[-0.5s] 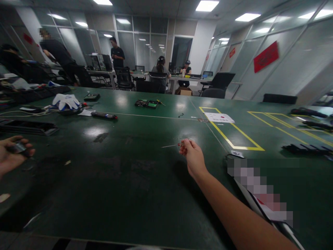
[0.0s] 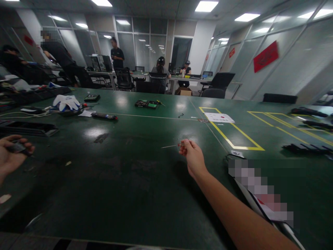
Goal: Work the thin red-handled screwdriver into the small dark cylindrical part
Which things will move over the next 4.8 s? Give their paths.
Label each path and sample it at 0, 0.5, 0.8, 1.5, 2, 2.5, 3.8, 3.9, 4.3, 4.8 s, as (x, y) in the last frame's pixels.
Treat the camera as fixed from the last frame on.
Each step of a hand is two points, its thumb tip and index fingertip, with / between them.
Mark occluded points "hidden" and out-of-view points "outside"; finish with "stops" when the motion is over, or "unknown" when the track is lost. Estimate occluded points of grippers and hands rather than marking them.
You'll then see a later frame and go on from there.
thin red-handled screwdriver: (178, 145) (177, 145) (177, 143) (173, 145) (171, 146) (171, 149) (182, 143) stops
small dark cylindrical part with metal rim: hidden (44, 143) (98, 137) (152, 149) (152, 149) (152, 150) (159, 159) (160, 159) (163, 154) (130, 143)
right hand: (184, 138)/(181, 142) (182, 138)/(178, 141) (179, 140)/(178, 141) (179, 140)/(177, 141) (176, 142)/(174, 142) (176, 143)/(172, 145) (190, 136)/(186, 140) stops

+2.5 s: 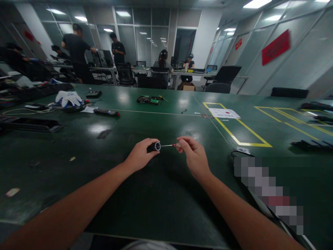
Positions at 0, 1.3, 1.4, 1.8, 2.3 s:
thin red-handled screwdriver: (174, 145) (186, 139) stops
small dark cylindrical part with metal rim: (155, 147) (163, 156) (163, 155) (166, 151) (132, 139)
left hand: (158, 151)/(160, 143) (161, 158)/(169, 154) (162, 158)/(169, 155) (170, 157)/(167, 153) (135, 135)/(138, 137)
right hand: (181, 139)/(176, 141) (194, 132)/(190, 136) stops

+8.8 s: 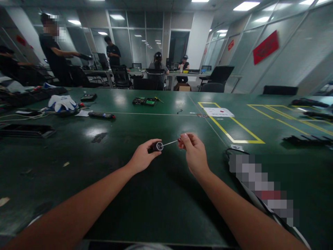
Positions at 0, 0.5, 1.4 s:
thin red-handled screwdriver: (178, 140) (172, 143) (180, 143)
right hand: (183, 134)/(180, 137) (176, 139)/(173, 141) (186, 133)/(184, 138)

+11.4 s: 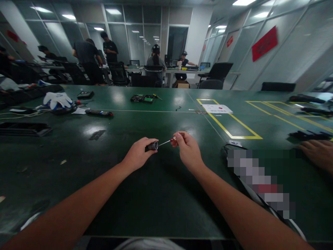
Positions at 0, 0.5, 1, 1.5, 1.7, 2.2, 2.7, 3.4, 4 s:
thin red-handled screwdriver: (171, 140) (171, 140) (171, 140) (172, 139) (172, 140) (171, 139) (171, 139) (174, 140) (177, 136)
right hand: (176, 133)/(173, 137) (176, 133)/(173, 137) (175, 133)/(172, 137) (178, 132)/(174, 135) (177, 133)/(173, 137) (177, 134)/(174, 137) (177, 134)/(174, 136) (178, 133)/(175, 137) (183, 130)/(180, 133)

